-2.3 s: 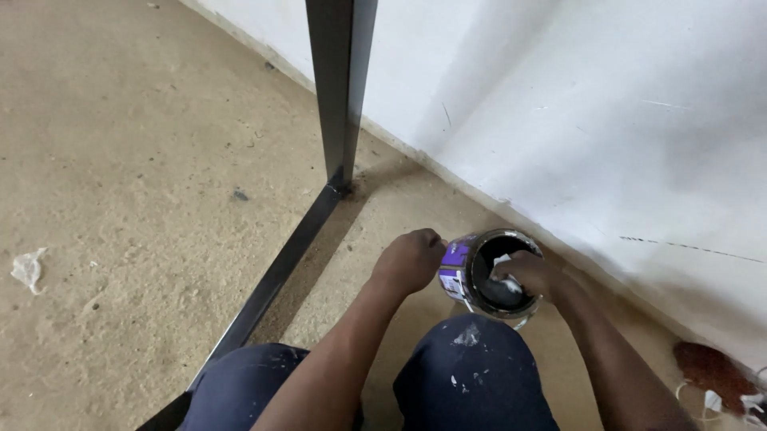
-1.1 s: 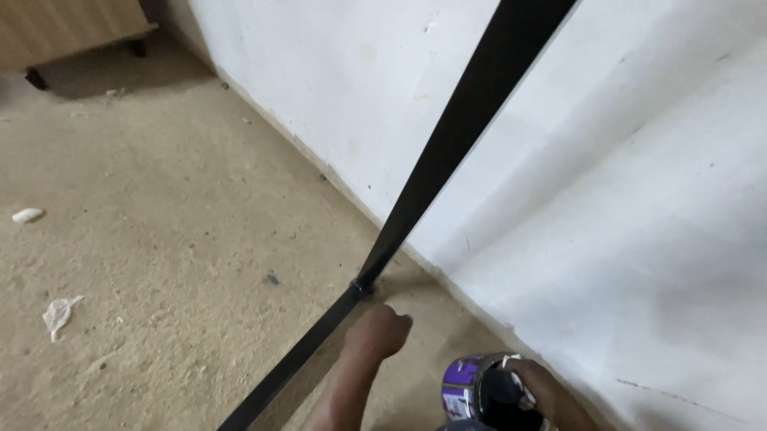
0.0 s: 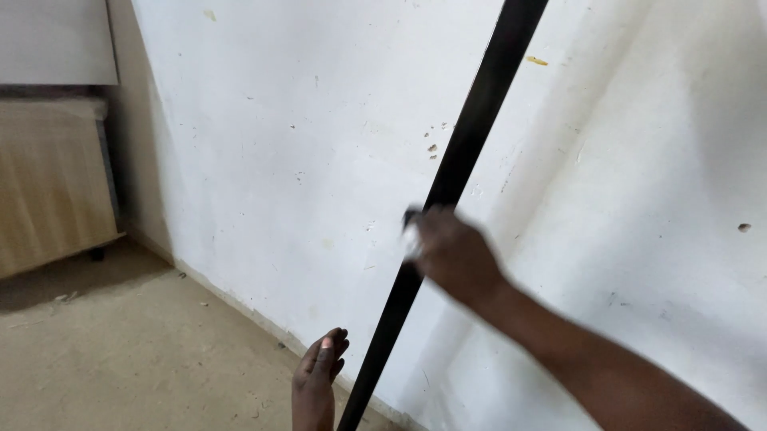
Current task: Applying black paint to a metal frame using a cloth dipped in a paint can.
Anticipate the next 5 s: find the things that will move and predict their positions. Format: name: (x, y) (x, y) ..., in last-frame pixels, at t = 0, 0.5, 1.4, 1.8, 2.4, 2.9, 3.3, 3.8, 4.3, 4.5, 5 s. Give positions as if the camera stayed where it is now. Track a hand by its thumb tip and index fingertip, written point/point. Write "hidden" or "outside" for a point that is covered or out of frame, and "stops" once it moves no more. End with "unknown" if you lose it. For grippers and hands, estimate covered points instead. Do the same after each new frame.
paint-soaked black and white cloth: (412, 230) (445, 113) (394, 284) (365, 420) (361, 365) (342, 424) (343, 423) (350, 420) outside outside (337, 417)
left hand: (326, 341)/(341, 334) (359, 316)/(365, 299) (335, 342)/(334, 343) (326, 361)/(324, 363) (325, 371)/(325, 380) (283, 413)/(280, 416) (297, 380)/(296, 381) (278, 394)/(278, 392) (280, 388)/(279, 389) (281, 392)/(283, 397) (250, 408)/(254, 412)
right hand: (416, 254)/(412, 232) (474, 114)/(456, 106) (410, 279)/(409, 267) (378, 415)/(375, 407) (372, 376)/(365, 361) outside (352, 420)/(344, 418) (352, 418)/(359, 420) outside outside (343, 424)/(343, 417)

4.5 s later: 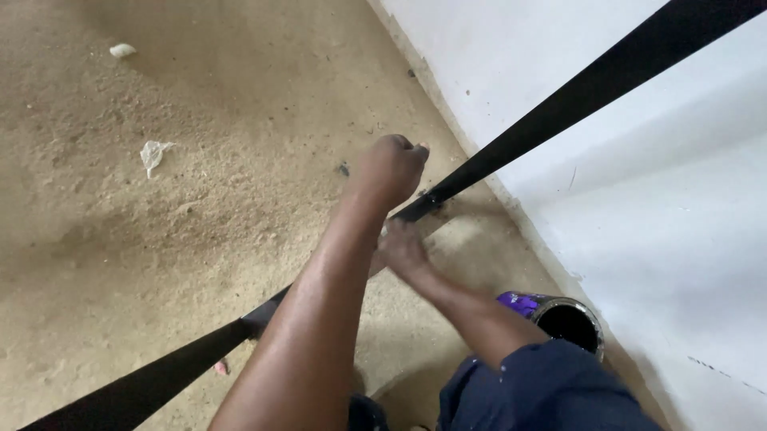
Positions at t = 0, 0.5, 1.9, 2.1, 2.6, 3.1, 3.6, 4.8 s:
paint-soaked black and white cloth: (386, 227) (432, 208) (416, 273) (492, 285) (546, 342) (526, 349) (532, 358) (537, 367)
left hand: (417, 151)/(411, 159) (384, 147)/(381, 155) (464, 203)/(449, 206) (486, 242)/(469, 243) (570, 330)/(557, 310) (555, 315)/(543, 296) (555, 310)/(542, 292) (547, 309)/(530, 294)
right hand: (397, 233)/(396, 227) (436, 217)/(437, 211) (420, 269)/(410, 265) (496, 267)/(488, 271) (544, 340)/(551, 334) (537, 349)/(532, 358) (543, 348)/(538, 354) (543, 357)/(543, 362)

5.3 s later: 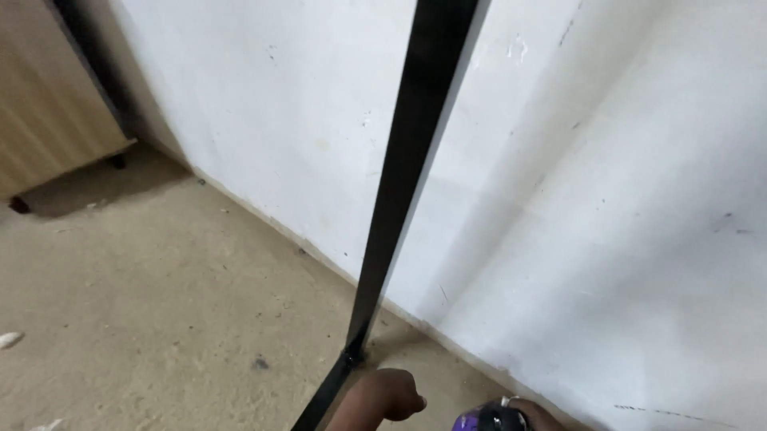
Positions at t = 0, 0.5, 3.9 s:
paint-soaked black and white cloth: (529, 365) (557, 169) hidden
left hand: (419, 405)/(401, 408) (362, 337)/(366, 330) unknown

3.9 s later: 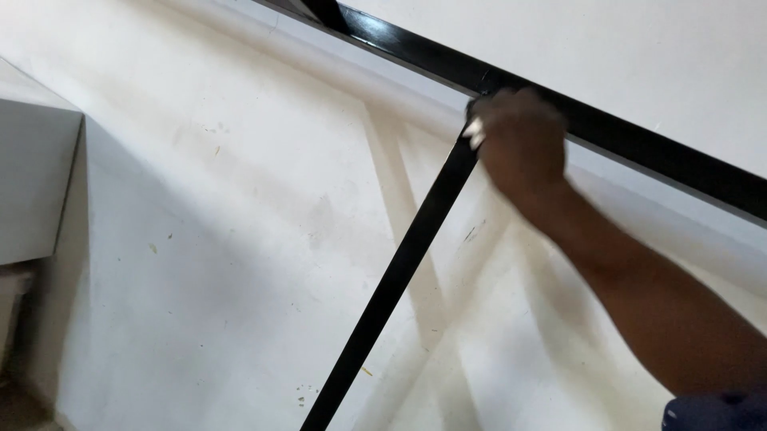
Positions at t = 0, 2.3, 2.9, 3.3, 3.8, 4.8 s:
paint-soaked black and white cloth: (476, 122) (423, 203) outside outside outside outside
right hand: (481, 132)/(473, 125) (441, 207)/(422, 187) (308, 397)/(317, 402) outside outside outside

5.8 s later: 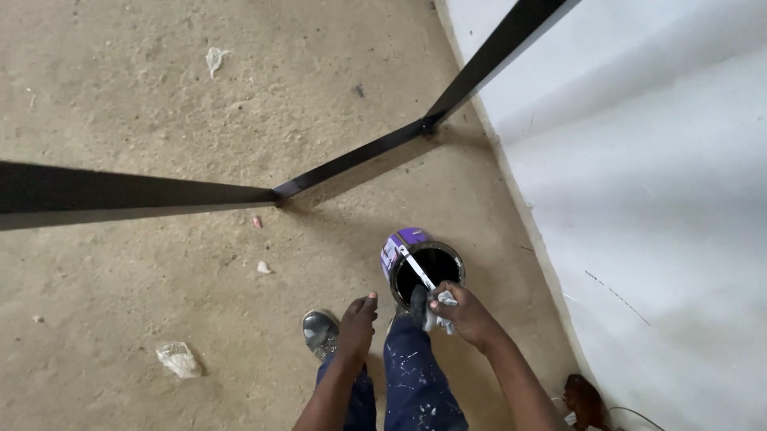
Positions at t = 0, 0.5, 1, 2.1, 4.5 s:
paint-soaked black and white cloth: (431, 309) (359, 409) outside hidden hidden
purple and white paint can: (423, 268) outside outside hidden hidden
left hand: (371, 296)/(376, 300) (286, 329)/(324, 346) (324, 384)/(344, 378) unknown
right hand: (433, 306)/(434, 302) (377, 388)/(373, 388) outside unknown

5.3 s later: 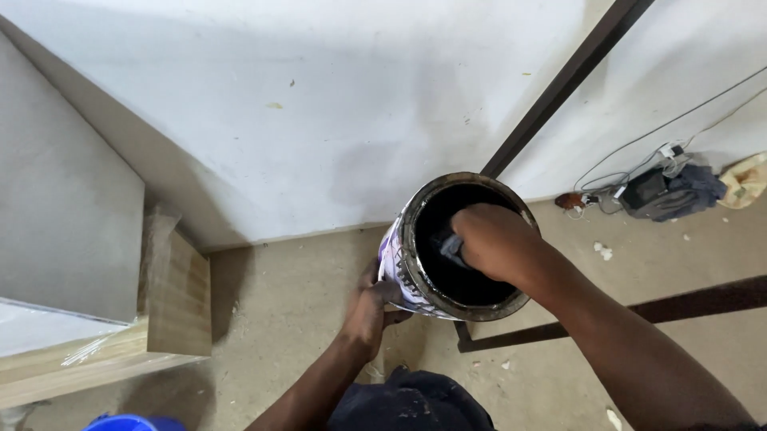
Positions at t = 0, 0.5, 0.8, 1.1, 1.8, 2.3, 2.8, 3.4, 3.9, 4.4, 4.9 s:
paint-soaked black and white cloth: (449, 245) (458, 235) (473, 238) (475, 253) (474, 243) (514, 213) (603, 140) outside outside outside outside
purple and white paint can: (453, 249) (448, 244) (449, 240) (452, 236) (454, 229) (477, 211) (530, 148) (588, 80) (576, 92) (569, 113) (551, 131)
left hand: (399, 298)/(400, 253) (389, 285)/(388, 244) (392, 279)/(390, 242) (404, 275)/(396, 246) (407, 267)/(401, 241) (421, 247)/(420, 222) (471, 181)/(470, 169) (528, 103)/(541, 115) (518, 108)/(529, 121) (512, 134)/(522, 147) (502, 147)/(510, 159)
right hand: (476, 243)/(474, 246) (452, 222)/(456, 213) (475, 219)/(473, 219) (471, 235)/(465, 229) (457, 226)/(460, 234) (509, 192)/(507, 196) (611, 114)/(586, 120) outside outside outside outside

